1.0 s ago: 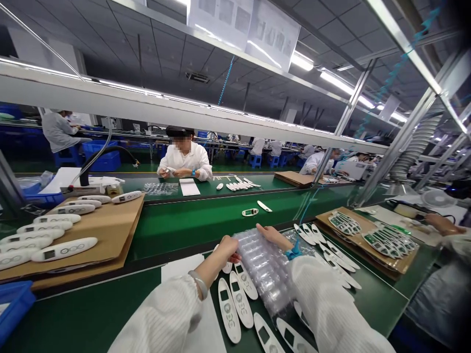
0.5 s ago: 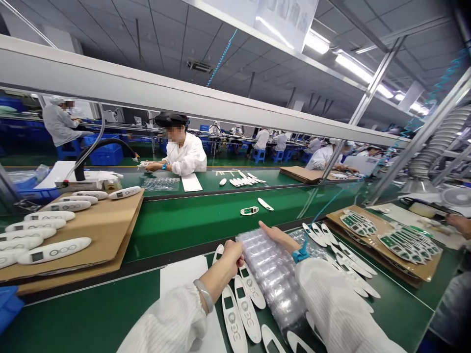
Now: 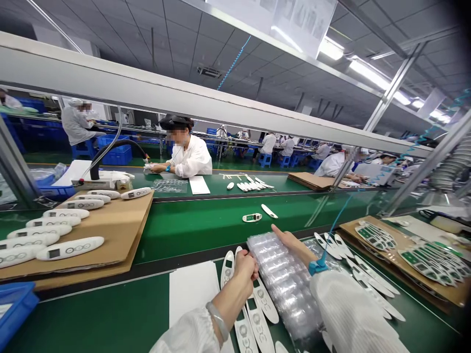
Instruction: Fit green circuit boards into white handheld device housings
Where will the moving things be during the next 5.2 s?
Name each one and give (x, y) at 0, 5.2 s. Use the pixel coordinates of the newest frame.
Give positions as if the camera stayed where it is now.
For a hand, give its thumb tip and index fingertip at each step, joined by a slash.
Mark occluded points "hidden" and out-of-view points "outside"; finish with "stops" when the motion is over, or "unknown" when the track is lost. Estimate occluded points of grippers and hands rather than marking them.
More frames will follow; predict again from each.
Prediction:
clear plastic sheet of display lenses: (284, 284) outside
right hand: (272, 227)/(278, 238) outside

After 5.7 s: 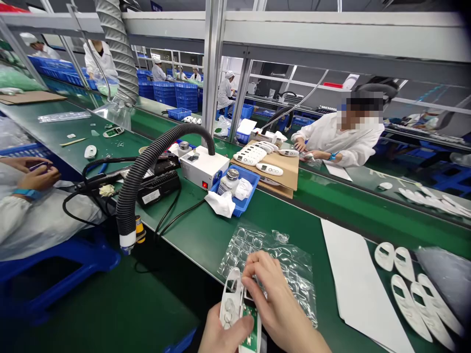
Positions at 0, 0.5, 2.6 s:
white front cover with buttons: (232, 298) (235, 303) (174, 306)
white housing with green circuit board: (250, 320) (255, 338) (150, 325)
left hand: (254, 310)/(242, 303) (267, 317)/(260, 314) (151, 311)/(166, 305)
right hand: (249, 277)/(248, 287) (246, 283)/(246, 294) (166, 299)/(166, 310)

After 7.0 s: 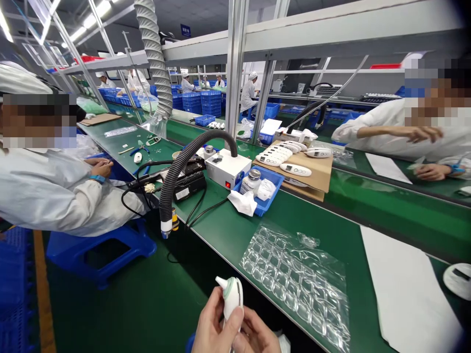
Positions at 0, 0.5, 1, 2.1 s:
white front cover with buttons: (238, 302) (299, 322) (377, 348) (385, 331)
white housing with green circuit board: (230, 301) (290, 321) (367, 346) (378, 332)

